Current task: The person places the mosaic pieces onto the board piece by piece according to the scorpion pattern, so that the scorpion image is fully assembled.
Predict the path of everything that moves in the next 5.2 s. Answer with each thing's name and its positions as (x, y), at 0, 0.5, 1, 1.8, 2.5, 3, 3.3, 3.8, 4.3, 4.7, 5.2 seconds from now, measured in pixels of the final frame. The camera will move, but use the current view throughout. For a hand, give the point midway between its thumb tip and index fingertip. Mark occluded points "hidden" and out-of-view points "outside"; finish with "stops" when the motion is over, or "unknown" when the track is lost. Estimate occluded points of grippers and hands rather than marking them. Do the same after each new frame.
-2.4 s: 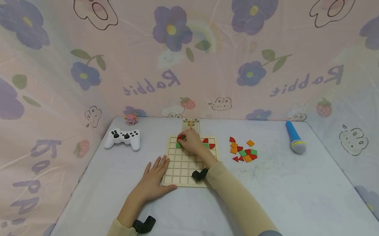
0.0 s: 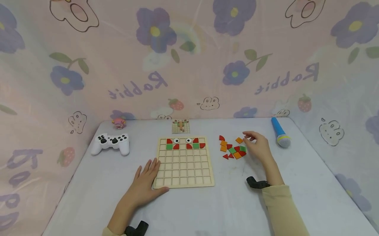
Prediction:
red quarter-circle mosaic piece: (237, 149) (237, 149) (238, 148) (237, 145) (235, 139) (211, 129) (194, 127) (170, 134) (163, 142) (164, 145) (163, 146)
right hand: (246, 136) (241, 147) (242, 148) (240, 146) (237, 141) (214, 130) (197, 129) (171, 136) (163, 143) (164, 146) (164, 147)

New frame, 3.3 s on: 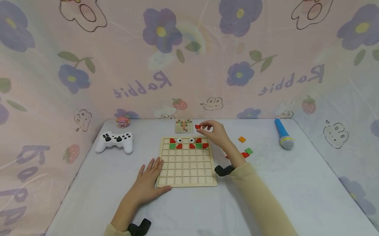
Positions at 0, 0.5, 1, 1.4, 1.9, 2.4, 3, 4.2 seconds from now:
red quarter-circle mosaic piece: (198, 127) (173, 134) (166, 141) (167, 144) stops
right hand: (200, 129) (174, 136) (167, 143) (168, 145) (167, 146) (167, 147) (168, 146) (222, 133)

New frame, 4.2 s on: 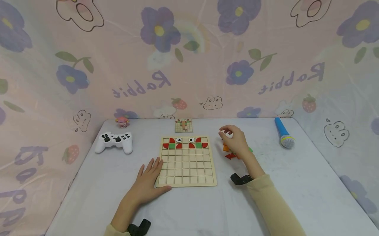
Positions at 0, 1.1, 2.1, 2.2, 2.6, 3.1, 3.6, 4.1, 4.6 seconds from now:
green square mosaic piece: hidden (233, 150) (235, 150) (235, 149) (234, 149) (223, 141) (193, 135) (176, 144) (178, 151)
right hand: (222, 132) (236, 150) (239, 151) (239, 150) (239, 150) (227, 143) (196, 138) (179, 145) (181, 152)

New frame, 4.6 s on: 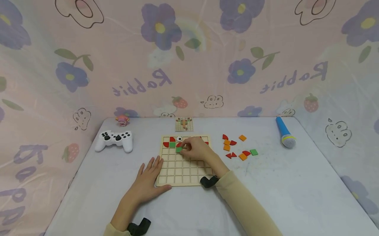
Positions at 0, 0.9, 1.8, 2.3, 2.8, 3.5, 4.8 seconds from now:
red quarter-circle mosaic piece: (233, 143) (233, 143) (233, 143) (233, 143) (233, 143) (232, 142) (183, 152)
right hand: (181, 151) (181, 152) (201, 140) (236, 140) (236, 143) (235, 144) (184, 155)

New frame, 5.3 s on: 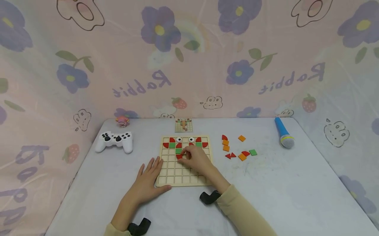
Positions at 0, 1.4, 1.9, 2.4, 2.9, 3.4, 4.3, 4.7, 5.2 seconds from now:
green square mosaic piece: (253, 153) (253, 153) (253, 153) (253, 153) (253, 152) (253, 152) (253, 152) (253, 151) (238, 145)
right hand: (180, 160) (180, 159) (181, 159) (204, 147) (250, 147) (258, 152) (258, 153) (258, 152) (242, 147)

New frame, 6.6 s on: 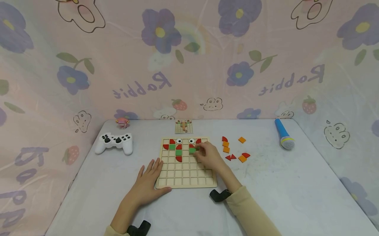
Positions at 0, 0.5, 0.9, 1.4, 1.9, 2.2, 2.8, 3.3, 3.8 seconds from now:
right hand: (195, 152) (196, 154) (196, 153) (196, 153) (197, 150) (211, 144) (231, 136) (227, 138) (223, 139)

